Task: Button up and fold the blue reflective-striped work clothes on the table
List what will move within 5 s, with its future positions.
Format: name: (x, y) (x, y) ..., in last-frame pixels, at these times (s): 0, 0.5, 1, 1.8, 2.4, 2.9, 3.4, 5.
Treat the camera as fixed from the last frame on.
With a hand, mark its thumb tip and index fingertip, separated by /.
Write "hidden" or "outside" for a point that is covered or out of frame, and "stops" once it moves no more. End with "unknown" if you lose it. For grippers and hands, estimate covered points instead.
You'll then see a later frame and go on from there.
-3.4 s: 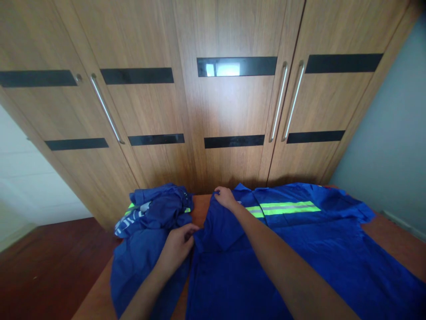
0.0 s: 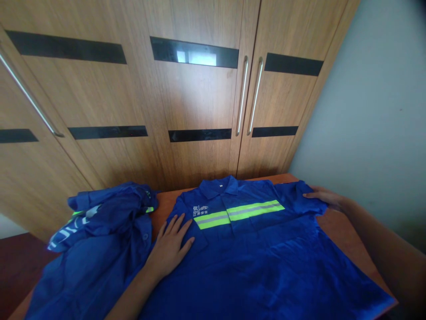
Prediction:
bright blue reflective-striped polo shirt: (245, 253) (246, 253) (245, 252) (243, 252) (240, 258) (237, 258) (237, 260) (235, 244)
right hand: (304, 194)/(299, 192) (305, 188)/(301, 195) (305, 187)/(300, 186) (284, 230)/(277, 219) (262, 232)/(257, 218) (262, 233)/(257, 218) (262, 233)/(257, 218) (251, 188)/(251, 186)

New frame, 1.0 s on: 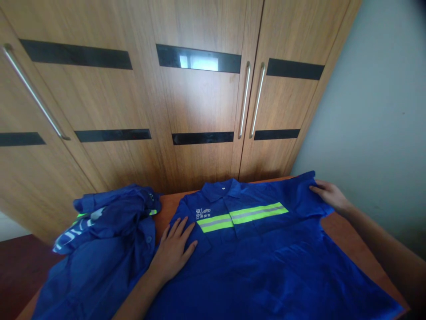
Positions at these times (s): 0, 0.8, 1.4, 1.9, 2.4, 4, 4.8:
bright blue reflective-striped polo shirt: (248, 255) (246, 255) (244, 261) (241, 262) (240, 264) (238, 247) (244, 259)
left hand: (195, 242)/(195, 224) (197, 243)/(196, 228) (196, 248)/(201, 246) (184, 250)/(188, 239) (160, 255)/(168, 245) (191, 200)/(190, 200) (179, 278)/(191, 279)
right hand: (308, 190)/(304, 189) (288, 234)/(280, 222) (265, 236)/(260, 221) (265, 236)/(260, 221) (265, 236)/(260, 221) (253, 190)/(254, 189) (295, 231)/(289, 225)

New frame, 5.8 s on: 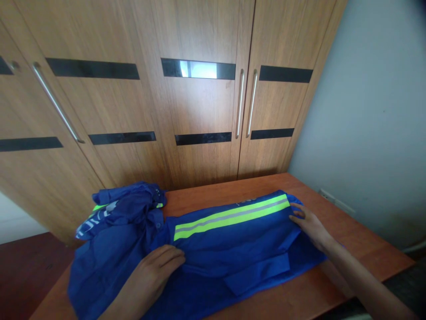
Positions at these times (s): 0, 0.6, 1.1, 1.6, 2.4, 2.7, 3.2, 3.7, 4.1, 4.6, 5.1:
bright blue reflective-striped polo shirt: (240, 249) (241, 247) (241, 247) (241, 247) (241, 247) (242, 245) (241, 247) (244, 250) (233, 251) (214, 252) (201, 250)
left hand: (175, 267)/(188, 262) (214, 249)/(225, 235) (234, 244)/(231, 221) (205, 244)/(203, 223) (266, 262)/(265, 241) (270, 267)/(267, 243) (258, 248)/(249, 222) (251, 236)/(243, 215) (253, 242)/(249, 225) (273, 313)/(267, 275) (206, 284)/(203, 283)
right hand: (289, 215)/(288, 205) (255, 217)/(250, 204) (257, 217)/(255, 204) (267, 210)/(268, 200) unknown

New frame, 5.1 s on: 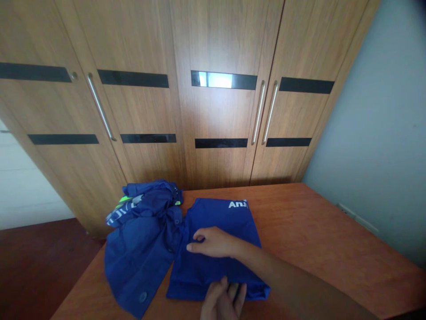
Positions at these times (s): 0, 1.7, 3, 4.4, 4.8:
bright blue reflective-striped polo shirt: (220, 247) (221, 248) (242, 248) (273, 207) (278, 207)
left hand: (224, 280)/(221, 278) (241, 275)/(239, 264) (223, 255)/(225, 233) (217, 247)/(225, 238) (217, 247)/(225, 239)
right hand: (189, 250)/(192, 245) (260, 253)/(253, 227) (254, 232)/(247, 216) (272, 213)/(272, 204) (277, 212)/(277, 204)

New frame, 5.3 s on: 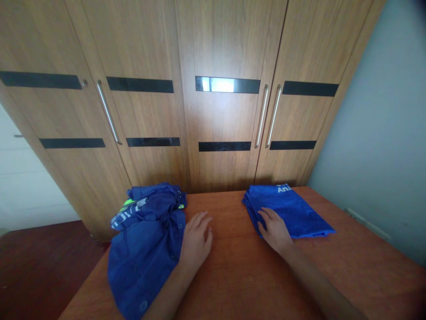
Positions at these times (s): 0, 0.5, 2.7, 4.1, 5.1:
dark blue button-up work shirt: (148, 244) (146, 239) (197, 234) (193, 249) (193, 248)
left hand: (207, 229)/(213, 219) (169, 215)/(155, 202) unknown
right hand: (262, 222)/(258, 212) (247, 234)/(242, 223) (235, 242)/(228, 236) (250, 239)/(241, 233) (230, 193)/(225, 194)

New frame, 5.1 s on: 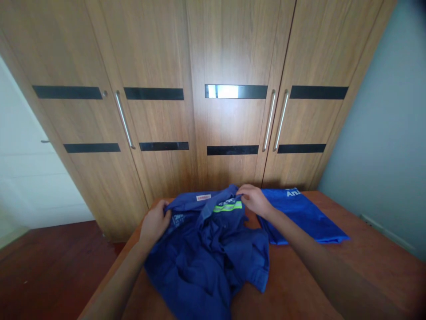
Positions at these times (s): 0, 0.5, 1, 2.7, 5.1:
dark blue button-up work shirt: (205, 249) (220, 255) (220, 255) (223, 262) (218, 247)
left hand: (169, 209)/(170, 207) (192, 245)/(196, 232) (197, 243)/(200, 245) (184, 246)/(181, 248) unknown
right hand: (240, 196)/(235, 197) (293, 222)/(289, 228) (275, 233)/(273, 236) (280, 245)/(273, 239) (291, 260)/(280, 251)

